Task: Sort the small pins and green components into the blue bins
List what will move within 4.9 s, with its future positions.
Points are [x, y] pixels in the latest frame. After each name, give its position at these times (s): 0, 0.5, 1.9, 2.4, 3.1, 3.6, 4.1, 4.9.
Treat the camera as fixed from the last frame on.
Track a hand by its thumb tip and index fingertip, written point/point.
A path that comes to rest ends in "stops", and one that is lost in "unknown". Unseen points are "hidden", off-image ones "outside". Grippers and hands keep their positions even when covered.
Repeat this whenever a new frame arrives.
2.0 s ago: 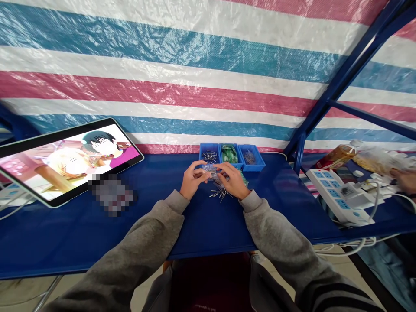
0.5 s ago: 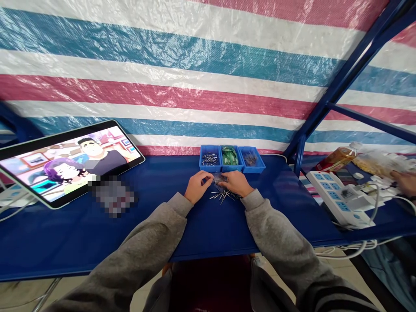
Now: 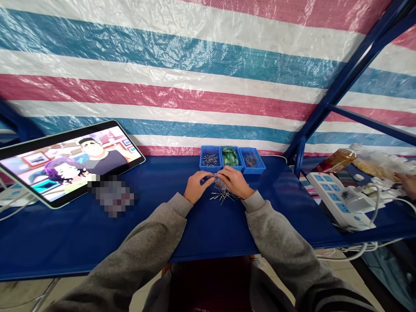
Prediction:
small clear plastic bag: [216, 178] [213, 175] [216, 177] [215, 174] [234, 157] [250, 158] [250, 158] hidden
left hand: [214, 178]/[214, 176] [211, 175]/[209, 176] [216, 179]/[215, 177] [211, 174]/[213, 170] [209, 173]/[206, 165] [211, 176]/[211, 176] stops
right hand: [218, 175]/[216, 177] [219, 176]/[213, 175] [220, 175]/[215, 176] [219, 175]/[217, 177] [237, 160]/[238, 163] [237, 162]/[238, 163] [220, 186]/[225, 181] [219, 183]/[224, 182]

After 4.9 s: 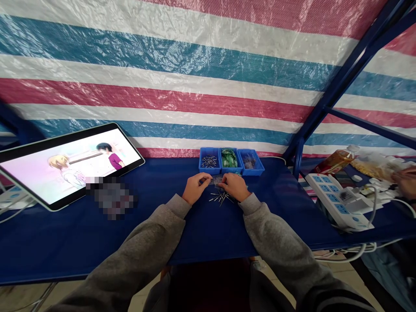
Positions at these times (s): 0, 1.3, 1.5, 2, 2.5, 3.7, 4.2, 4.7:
right hand: [219, 184]/[224, 184] [217, 174]/[216, 177] [216, 175]/[215, 177] [217, 175]/[216, 179] [219, 174]/[214, 176] [216, 175]/[217, 179] [217, 177]/[213, 176] [216, 178]/[211, 177]

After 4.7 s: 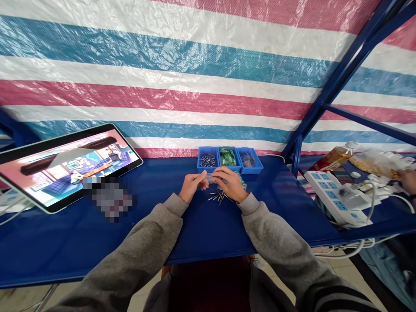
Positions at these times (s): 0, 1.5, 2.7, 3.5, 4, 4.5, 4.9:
small clear plastic bag: [210, 177] [246, 160] [246, 160] hidden hidden hidden hidden
left hand: [206, 172]/[206, 186] [207, 173]/[206, 184] [221, 198]/[222, 180] [215, 187]/[218, 177] [208, 192]/[205, 192] [205, 190]/[205, 192] [205, 190]/[205, 191]
right hand: [214, 177]/[209, 177] [244, 159]/[248, 157] [219, 194]/[217, 175] [220, 191]/[217, 175] [223, 186]/[219, 183] [225, 182]/[221, 181] [221, 163]/[217, 164]

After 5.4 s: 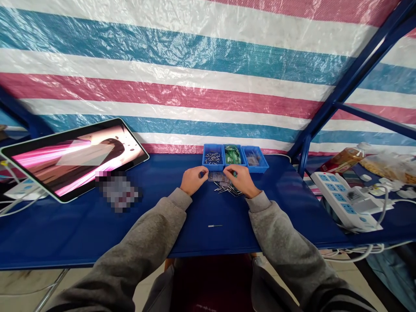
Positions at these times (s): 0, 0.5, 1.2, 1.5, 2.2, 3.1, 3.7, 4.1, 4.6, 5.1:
small metal pin: hidden [230, 248] [230, 248] [230, 248] [232, 251] [224, 197] [219, 167] [220, 165] [220, 167] [218, 169]
left hand: [207, 174]/[208, 175] [205, 173]/[206, 174] [213, 184]/[216, 183] [216, 185]/[216, 185] [211, 180]/[211, 182] [211, 171]/[212, 172] [217, 169]/[218, 171] stops
right hand: [223, 172]/[223, 177] [210, 245]/[216, 234] [220, 187]/[223, 186] [220, 185]/[223, 186] [234, 268]/[225, 243] [229, 167]/[227, 165] [223, 167]/[222, 172] stops

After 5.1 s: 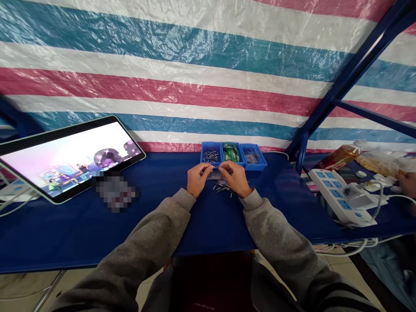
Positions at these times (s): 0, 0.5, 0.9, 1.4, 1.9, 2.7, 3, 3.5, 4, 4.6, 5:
left hand: [212, 166]/[213, 169] [212, 164]/[212, 164] [215, 169]/[215, 168] [214, 167]/[213, 165] [215, 167]/[214, 168] [215, 170]/[216, 165] [214, 168]/[214, 163] [211, 165]/[211, 167] [213, 168]/[214, 163] [214, 169]/[211, 176] [212, 154]/[210, 151]

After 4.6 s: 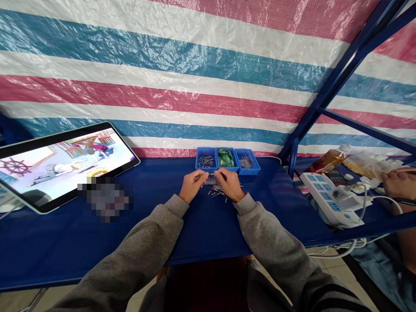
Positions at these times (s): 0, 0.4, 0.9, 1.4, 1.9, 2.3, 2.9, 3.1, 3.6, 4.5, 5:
left hand: [209, 174]/[206, 182] [207, 159]/[205, 156] [209, 187]/[209, 188] [205, 180]/[206, 182] [207, 175]/[207, 177] [212, 176]/[210, 175] [210, 175]/[211, 176] [209, 176]/[210, 172] [208, 174]/[208, 168] [209, 174]/[208, 174] [208, 174]/[209, 174]

